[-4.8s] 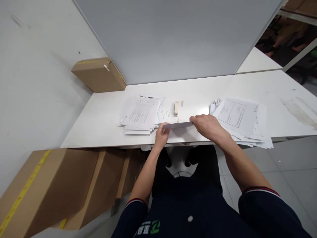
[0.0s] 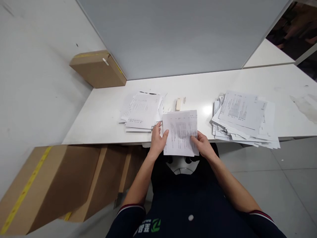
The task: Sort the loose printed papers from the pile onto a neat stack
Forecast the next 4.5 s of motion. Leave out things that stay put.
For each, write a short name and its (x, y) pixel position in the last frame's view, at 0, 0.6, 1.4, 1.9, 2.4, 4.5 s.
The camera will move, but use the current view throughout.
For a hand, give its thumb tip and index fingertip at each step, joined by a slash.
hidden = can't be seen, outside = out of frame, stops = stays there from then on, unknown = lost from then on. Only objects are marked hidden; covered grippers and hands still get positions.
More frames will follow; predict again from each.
printed paper sheets with text columns: (180, 133) (181, 115) (181, 117) (178, 123) (179, 123) (242, 112)
left hand: (168, 131)/(161, 122) (166, 118)/(165, 113) (166, 118)/(155, 107) (170, 127)/(172, 127) (170, 125)/(170, 123) (151, 127)/(148, 121)
right hand: (191, 136)/(188, 131) (190, 121)/(188, 116) (199, 114)/(195, 114) (198, 117)/(193, 120) (196, 118)/(193, 120) (267, 112)/(283, 104)

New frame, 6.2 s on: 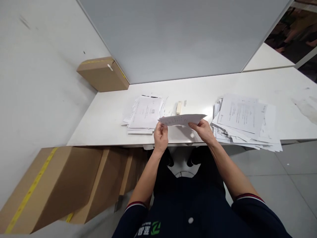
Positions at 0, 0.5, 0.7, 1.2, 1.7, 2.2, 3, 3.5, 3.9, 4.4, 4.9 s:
printed paper sheets with handwritten footer: (182, 120) (178, 114) (181, 118) (178, 125) (182, 120) (191, 134) (191, 130) (232, 119) (239, 117) stops
paper sheets with title page and blank cover: (147, 112) (147, 112) (147, 112) (147, 112) (147, 112) (147, 112) (147, 112) (147, 112) (147, 112) (152, 118) (155, 117)
left hand: (166, 126)/(166, 117) (167, 122)/(167, 119) (166, 122)/(154, 111) (171, 129)/(172, 127) (166, 125)/(161, 117) (176, 125)/(172, 119) (177, 119)/(178, 112) (171, 121)/(171, 114) (155, 128)/(152, 124) (161, 129)/(163, 131) (162, 128)/(162, 129)
right hand: (190, 123)/(188, 119) (194, 120)/(191, 118) (198, 115)/(194, 115) (192, 121)/(192, 123) (198, 118)/(195, 117) (197, 136)/(196, 135) (196, 131)/(195, 131) (240, 123)/(239, 122) (235, 127)/(232, 121) (182, 131)/(180, 129) (166, 117)/(166, 123)

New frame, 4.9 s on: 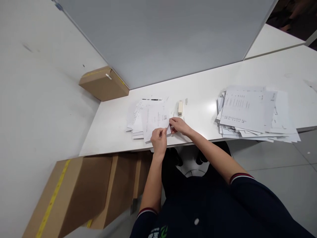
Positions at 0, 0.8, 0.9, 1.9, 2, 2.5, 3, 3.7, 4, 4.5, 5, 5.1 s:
paper sheets with title page and blank cover: (158, 120) (192, 127) (191, 126) (187, 128) (190, 129) (187, 119) (187, 116) (188, 123) (187, 123) (190, 122) (195, 132) (195, 130)
left hand: (166, 130)/(166, 131) (165, 136)/(164, 132) (163, 134)/(164, 131) (192, 146)/(195, 145) (197, 148)/(200, 148) (169, 126)/(163, 117) (173, 127)/(168, 117) (164, 120)/(164, 114) (177, 129)/(170, 120) (173, 127)/(173, 122) (173, 119)/(176, 111) (175, 118)/(178, 110)
right hand: (168, 119)/(170, 124) (200, 126)/(202, 130) (200, 125)/(203, 131) (201, 125)/(201, 132) (201, 126)/(201, 132) (201, 126)/(197, 122) (200, 123)/(196, 117) (208, 125)/(202, 124) (209, 119)/(203, 121) (206, 121)/(204, 121) (201, 130)/(199, 130) (201, 128)/(199, 127)

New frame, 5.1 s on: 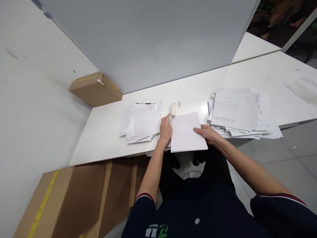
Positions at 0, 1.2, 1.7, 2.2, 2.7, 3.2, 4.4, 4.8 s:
paper sheets with title page and blank cover: (188, 132) hidden (231, 110) stops
white paper sheets with round stamp: (145, 122) (145, 122) (145, 120) (164, 127) (172, 127) (168, 127) (172, 123) (171, 120)
left hand: (169, 121)/(171, 113) (160, 132)/(158, 126) (149, 132)/(151, 132) (170, 145)/(170, 146) (157, 133)/(147, 126) (165, 132)/(152, 123) (158, 129)/(154, 124) (158, 124)/(158, 117)

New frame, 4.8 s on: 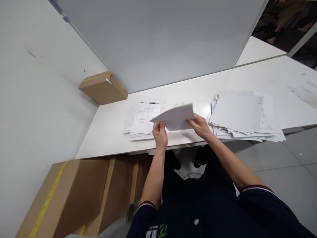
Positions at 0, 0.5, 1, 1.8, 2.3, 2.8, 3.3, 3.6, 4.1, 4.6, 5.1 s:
white paper sheets with round stamp: (175, 118) (177, 118) (193, 137) (191, 130) (222, 116) (233, 115) stops
handwritten paper sheets with blank cover: (144, 118) (144, 118) (144, 118) (144, 118) (144, 118) (144, 118) (152, 119) (173, 126) (181, 132) (184, 135) (179, 136)
left hand: (162, 122)/(162, 116) (164, 124)/(164, 118) (174, 128)/(171, 122) (173, 121)/(176, 114) (170, 124)/(170, 117) (156, 133)/(149, 125) (154, 133)/(154, 131) (169, 141)/(170, 139) (155, 133)/(154, 132) (172, 142)/(174, 142) (186, 153)/(188, 152)
right hand: (187, 120)/(185, 119) (190, 122)/(188, 122) (199, 135)/(199, 136) (198, 128)/(197, 129) (231, 117)/(231, 117) (215, 123)/(219, 116) (174, 133)/(172, 133) (178, 129)/(175, 129) (186, 136)/(183, 134) (187, 133)/(183, 135) (187, 139)/(186, 139)

